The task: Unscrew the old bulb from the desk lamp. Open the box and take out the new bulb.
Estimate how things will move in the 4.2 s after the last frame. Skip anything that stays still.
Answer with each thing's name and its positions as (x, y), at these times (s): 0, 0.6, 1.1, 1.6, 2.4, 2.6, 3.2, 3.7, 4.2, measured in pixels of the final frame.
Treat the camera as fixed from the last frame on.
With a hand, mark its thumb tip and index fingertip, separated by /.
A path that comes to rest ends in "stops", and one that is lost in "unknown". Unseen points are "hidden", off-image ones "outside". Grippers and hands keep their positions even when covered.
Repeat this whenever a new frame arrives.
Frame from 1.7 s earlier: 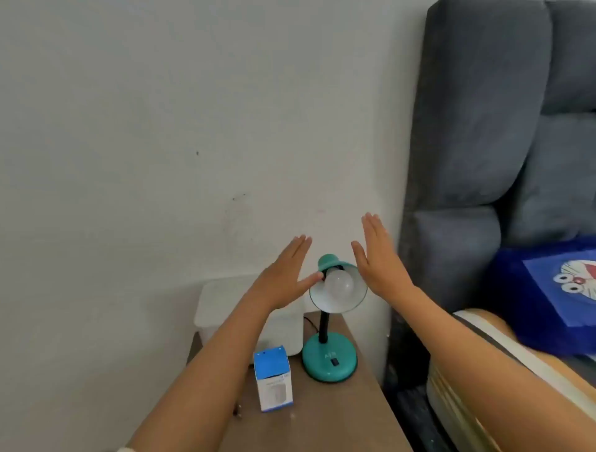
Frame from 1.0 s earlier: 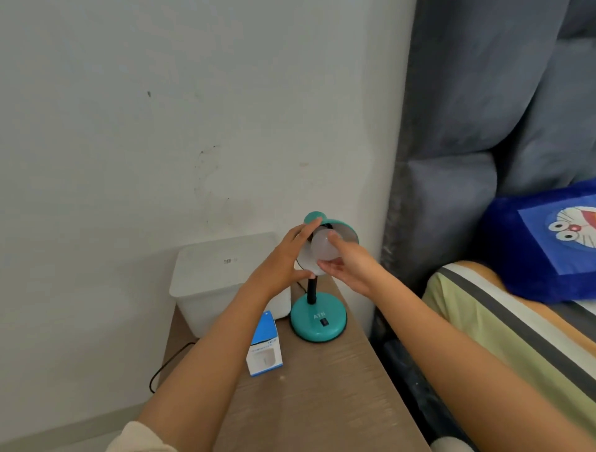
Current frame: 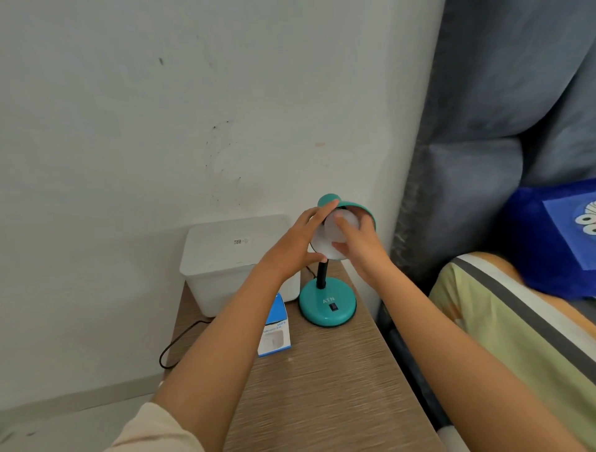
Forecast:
white light bulb: (341, 225) (340, 225) (336, 225) (341, 226) (346, 230) (357, 264) (313, 337) (306, 331) (298, 343)
left hand: (327, 258)/(335, 199) (326, 259)/(333, 200) (324, 258)/(331, 199) (325, 259)/(332, 201) (326, 257)/(331, 198) (327, 256)/(324, 196) (286, 327)/(249, 296) (282, 338)/(253, 295) (277, 350)/(255, 301)
right hand: (334, 214)/(344, 204) (331, 215)/(343, 210) (328, 214)/(341, 215) (330, 214)/(346, 205) (335, 238)/(350, 213) (340, 268)/(358, 244) (304, 345)/(321, 325) (300, 324)/(315, 304) (272, 329)/(262, 304)

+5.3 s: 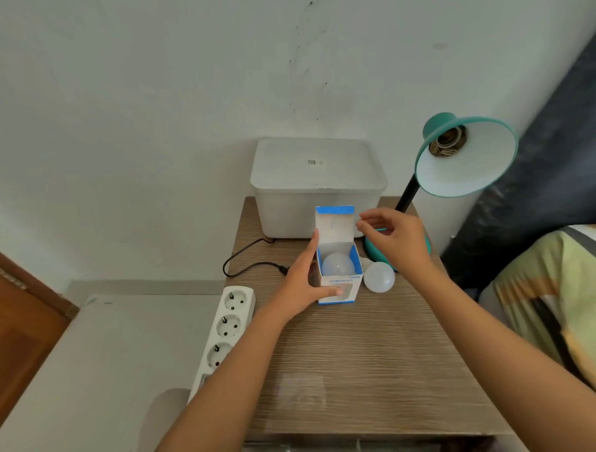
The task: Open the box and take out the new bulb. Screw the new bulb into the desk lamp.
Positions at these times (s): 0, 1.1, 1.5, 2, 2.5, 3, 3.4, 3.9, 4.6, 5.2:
white light bulb: (338, 265) (346, 259) (361, 261) (367, 237) (370, 246) (370, 249) (370, 247) (374, 247) (472, 160) (467, 156)
blue and white bulb box: (339, 272) (336, 277) (337, 277) (329, 281) (335, 280) (337, 278) (339, 276) (338, 276) (351, 277) (351, 277)
left hand: (346, 289)/(316, 226) (344, 293)/(311, 231) (342, 297)/(311, 234) (331, 299)/(309, 236) (337, 299)/(314, 240) (336, 293)/(323, 242) (338, 289)/(326, 241) (339, 292)/(326, 241) (445, 203)/(471, 103) (437, 196)/(464, 116)
right hand: (360, 222)/(360, 215) (335, 262)/(337, 247) (342, 270)/(356, 254) (352, 231)/(357, 226) (352, 249)/(363, 230) (352, 253)/(366, 231) (349, 252)/(368, 231) (356, 252)/(371, 233) (458, 164)/(485, 131) (469, 144)/(458, 144)

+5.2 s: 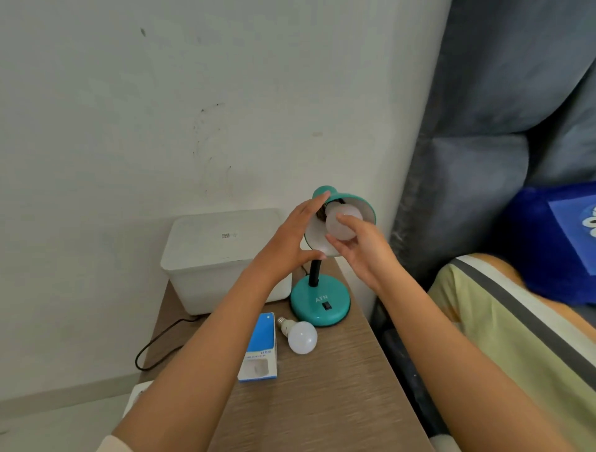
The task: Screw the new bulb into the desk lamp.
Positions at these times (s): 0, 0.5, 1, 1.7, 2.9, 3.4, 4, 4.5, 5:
right hand: (338, 213)/(336, 211) (320, 224)/(344, 201) (340, 202)/(333, 204) (331, 214)/(354, 203) (334, 206)/(333, 217) (328, 208)/(340, 207) (329, 210)/(340, 217) (326, 215)/(340, 217) (318, 226)/(342, 201)

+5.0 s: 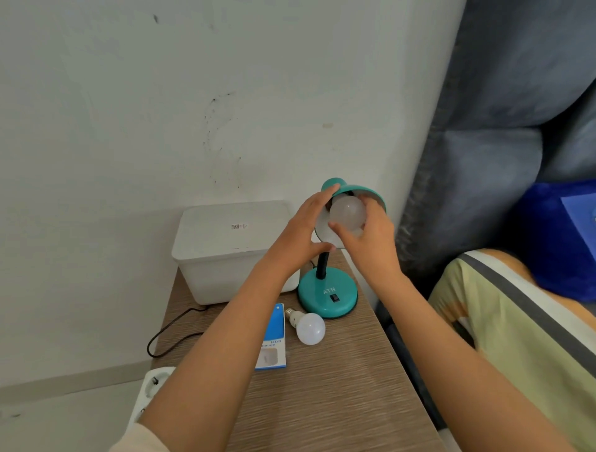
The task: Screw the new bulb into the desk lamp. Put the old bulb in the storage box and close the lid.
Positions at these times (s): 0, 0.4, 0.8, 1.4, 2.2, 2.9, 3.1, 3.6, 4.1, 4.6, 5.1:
white storage box lid: (235, 228) (235, 228) (235, 228) (235, 228) (238, 227) (236, 216) (231, 209) (209, 253) (295, 432) (295, 429) (295, 414)
left hand: (337, 249)/(336, 187) (336, 248)/(334, 187) (336, 249)/(336, 185) (326, 249)/(321, 193) (211, 254)/(186, 235) (204, 241)/(181, 217) (196, 240)/(170, 212) (155, 305)/(101, 253) outside/(174, 451) outside/(208, 447) outside/(204, 419)
right hand: (330, 218)/(354, 193) (332, 215)/(353, 190) (333, 214)/(353, 189) (340, 234)/(352, 202) (265, 249)/(296, 229) (261, 228)/(294, 203) (257, 225)/(292, 196) (246, 292)/(287, 241) outside/(389, 428) outside/(367, 418) (343, 443)/(369, 388)

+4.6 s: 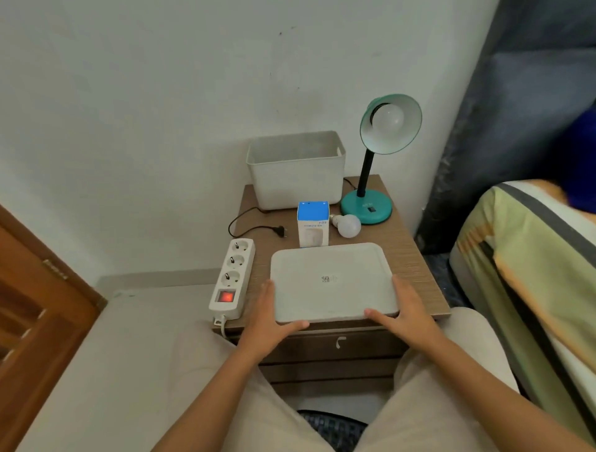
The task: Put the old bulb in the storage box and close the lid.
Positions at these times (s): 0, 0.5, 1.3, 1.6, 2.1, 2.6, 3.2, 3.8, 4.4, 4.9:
white light bulb: (347, 225) (347, 225) (345, 223) (347, 220) (308, 134) (305, 152) stops
white storage box lid: (332, 281) (333, 278) (336, 283) (336, 283) (336, 283) (336, 283) (336, 283) (336, 283) (331, 281) (330, 266)
left hand: (310, 319)/(275, 277) (313, 302)/(271, 266) (277, 151)/(245, 149) (280, 159)/(251, 152) (280, 160)/(245, 150) (279, 160)/(246, 149) (279, 158)/(246, 147) (293, 249)/(277, 237) (311, 289)/(271, 265) (305, 280)/(267, 250)
right hand: (366, 307)/(387, 275) (367, 288)/(391, 262) (336, 222)/(348, 209) (337, 221)/(349, 211) (301, 138)/(309, 127) (300, 152)/(308, 136) (306, 144)/(311, 134) (359, 239)/(369, 228) (368, 281)/(387, 264) (372, 270)/(393, 249)

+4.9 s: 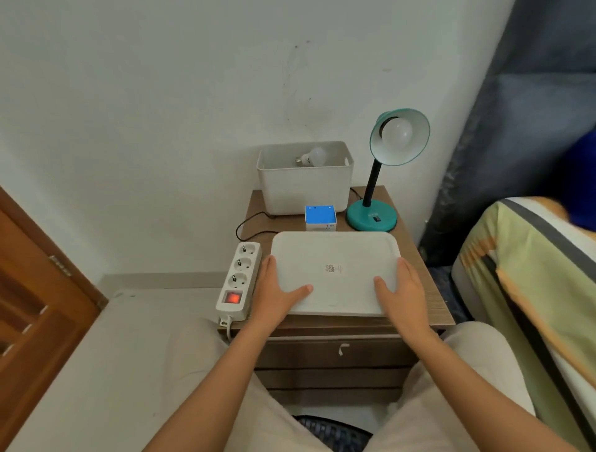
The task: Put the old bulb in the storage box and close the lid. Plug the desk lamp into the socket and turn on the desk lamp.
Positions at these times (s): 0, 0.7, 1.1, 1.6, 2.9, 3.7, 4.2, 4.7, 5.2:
white storage box lid: (335, 272) (297, 168) (304, 162) (304, 158) stops
left hand: (311, 284)/(275, 253) (273, 175)/(252, 159) (279, 160)/(267, 157) (279, 156)/(267, 154) (279, 152)/(266, 152) (280, 155)/(267, 155) (250, 172)/(234, 166) (257, 254)/(246, 245) (256, 256)/(245, 247)
right hand: (377, 277)/(399, 257) (328, 164)/(341, 156) (333, 154)/(341, 158) (334, 149)/(342, 151) (335, 148)/(340, 148) (333, 152)/(342, 155) (294, 157)/(298, 148) (276, 231)/(279, 224) (277, 245)/(273, 239)

